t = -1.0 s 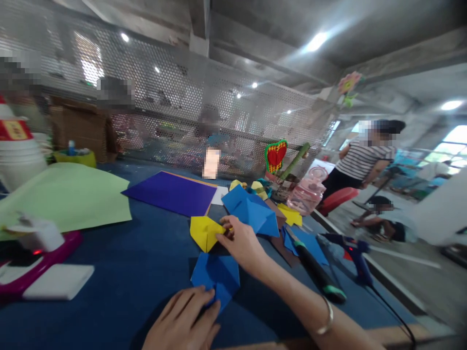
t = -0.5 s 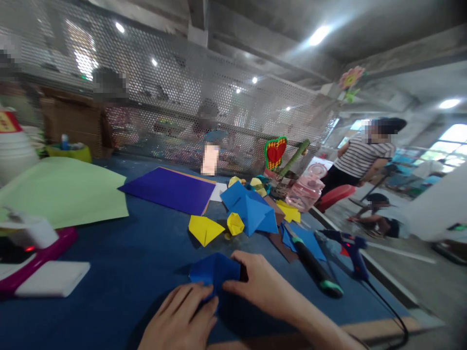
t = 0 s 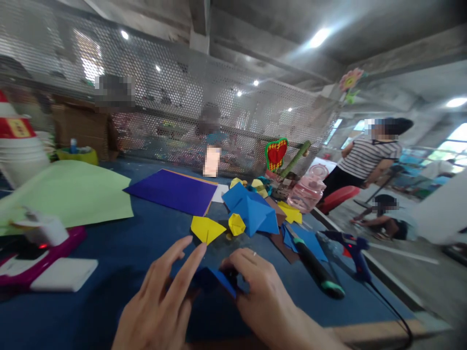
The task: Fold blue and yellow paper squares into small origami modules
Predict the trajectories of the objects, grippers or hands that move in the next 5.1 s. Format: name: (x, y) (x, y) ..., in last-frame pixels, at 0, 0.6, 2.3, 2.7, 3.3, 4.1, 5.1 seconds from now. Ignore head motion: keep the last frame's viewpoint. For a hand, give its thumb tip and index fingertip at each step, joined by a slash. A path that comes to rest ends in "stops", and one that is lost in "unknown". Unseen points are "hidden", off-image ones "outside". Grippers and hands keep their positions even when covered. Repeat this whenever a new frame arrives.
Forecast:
blue folded paper piece: (215, 280) (205, 309) (193, 304) (192, 298) (225, 210) (214, 216) (220, 216)
yellow creased paper piece: (207, 229) (207, 229) (207, 229) (207, 229) (207, 229) (193, 227) (200, 216)
left hand: (182, 283)/(201, 250) (174, 301)/(202, 285) unknown
right hand: (233, 280)/(221, 276) (230, 291)/(214, 294) (213, 322)/(217, 319) (214, 312)/(204, 310) (228, 224)/(232, 232) (220, 225)/(219, 225) (223, 224)/(222, 227)

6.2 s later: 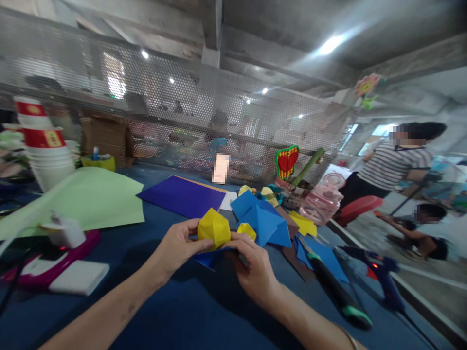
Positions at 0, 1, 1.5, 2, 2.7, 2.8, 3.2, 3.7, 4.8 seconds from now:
blue folded paper piece: (209, 259) (208, 265) (209, 256) (213, 245) (218, 239) (220, 235) (220, 238) (220, 245) (224, 247)
yellow creased paper piece: (214, 227) (208, 233) (207, 231) (202, 227) (200, 238) (203, 231) stops
left hand: (217, 241)/(217, 227) (215, 234)/(212, 225) (211, 236)/(208, 231) (205, 237)/(205, 229) (198, 229)/(195, 213) (202, 222)/(201, 215) (216, 239)/(217, 234) (220, 241)/(224, 233) (219, 243)/(213, 255)
right hand: (230, 251)/(221, 250) (231, 256)/(218, 254) (223, 254)/(218, 254) (222, 251)/(219, 250) (224, 246)/(224, 249) (225, 244)/(226, 249) (222, 252)/(219, 251) (220, 254)/(216, 253) (232, 239)/(235, 252)

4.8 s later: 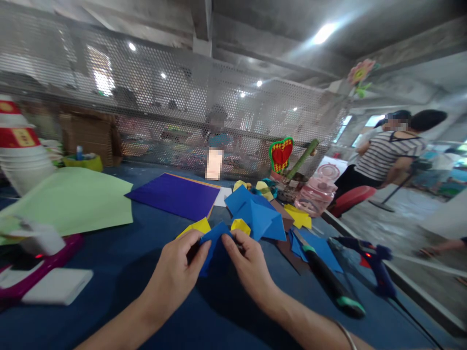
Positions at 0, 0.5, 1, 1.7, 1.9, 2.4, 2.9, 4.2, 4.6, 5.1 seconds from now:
blue folded paper piece: (215, 245) (217, 243) (212, 245) (212, 253) (212, 254) (215, 260) (215, 257) (213, 250) stops
left hand: (210, 242)/(204, 254) (220, 252)/(221, 247) (213, 245)/(218, 239) (215, 254)/(215, 244) (215, 254)/(214, 245) (221, 261)/(219, 253) (216, 247)/(216, 243) (209, 237)/(212, 239) (215, 246)/(212, 238) (216, 256)/(215, 246)
right hand: (223, 236)/(227, 249) (226, 239)/(226, 247) (222, 240)/(220, 239) (220, 249)/(219, 248) (221, 246)/(220, 248) (221, 259)/(225, 259) (221, 263)/(213, 251) (218, 255)/(217, 244) (219, 252)/(217, 244) (223, 250)/(219, 241)

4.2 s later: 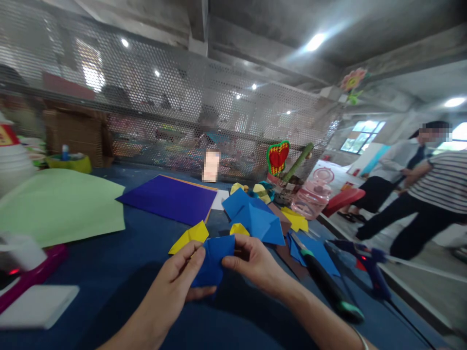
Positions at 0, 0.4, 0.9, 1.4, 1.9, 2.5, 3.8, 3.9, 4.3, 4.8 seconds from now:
blue folded paper piece: (214, 260) (214, 257) (214, 260) (216, 260) (212, 265) (216, 269) (210, 260) (210, 260) (210, 247) (207, 283)
left hand: (210, 247)/(211, 247) (216, 256)/(211, 246) (217, 267)/(215, 254) (220, 265)/(219, 250) (217, 261)/(218, 253) (216, 264)/(220, 254) (205, 272)/(210, 255) (207, 270)/(209, 253) (207, 251)/(203, 244) (212, 264)/(200, 267)
right hand: (219, 266)/(218, 252) (220, 262)/(217, 253) (224, 260)/(220, 250) (227, 256)/(225, 249) (226, 257)/(220, 256) (227, 253)/(223, 251) (219, 262)/(213, 250) (217, 266)/(213, 248) (212, 264)/(217, 264) (231, 279)/(221, 277)

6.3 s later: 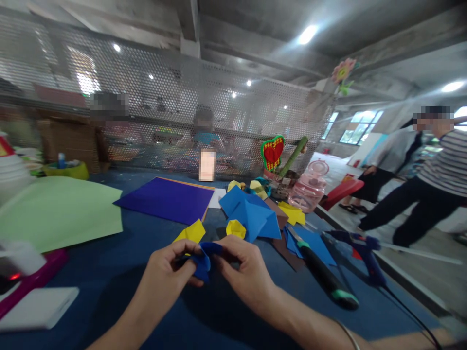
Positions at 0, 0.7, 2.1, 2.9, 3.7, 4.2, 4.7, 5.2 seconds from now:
blue folded paper piece: (206, 259) (202, 254) (203, 269) (201, 268) (202, 267) (201, 252) (204, 254) (209, 256)
left hand: (203, 260)/(205, 255) (206, 261)/(210, 253) (205, 253)/(209, 251) (208, 257)/(209, 252) (204, 263)/(208, 258) (201, 249)/(195, 255) (200, 256)/(206, 253) (200, 255)/(204, 252)
right hand: (215, 256)/(206, 255) (209, 262)/(203, 256) (219, 258)/(207, 257) (219, 258)/(201, 261) (212, 258)/(208, 255) (205, 260)/(205, 255) (214, 258)/(212, 261) (210, 261)/(201, 250)

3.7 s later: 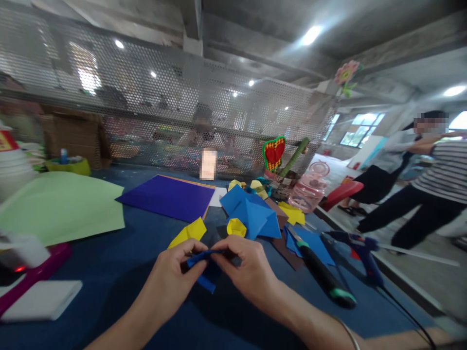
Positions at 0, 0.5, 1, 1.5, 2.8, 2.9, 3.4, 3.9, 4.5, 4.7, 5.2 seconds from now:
blue folded paper piece: (204, 263) (203, 249) (205, 251) (211, 253) (214, 244) (213, 245) (216, 246) (216, 248) (197, 222) (194, 221) (208, 230)
small round yellow origami module: (236, 228) (236, 228) (236, 228) (236, 228) (236, 228) (236, 228) (236, 228) (236, 228) (234, 229) (232, 230) (238, 243)
left hand: (206, 260)/(210, 255) (203, 246)/(198, 251) (202, 253)/(208, 250) (202, 251)/(206, 249) (208, 248)/(202, 269) (208, 249)/(202, 271) (207, 251)/(195, 274) (204, 255)/(194, 278) (194, 232)/(187, 253) (193, 229)/(186, 249) (185, 235)/(190, 241)
right hand: (214, 255)/(210, 252) (207, 256)/(206, 252) (216, 255)/(213, 258) (212, 258)/(203, 247) (215, 250)/(212, 252) (216, 251)/(212, 253) (217, 251)/(213, 250) (213, 255)/(215, 256) (235, 223)/(231, 219) (234, 226)/(230, 221) (233, 223)/(224, 228)

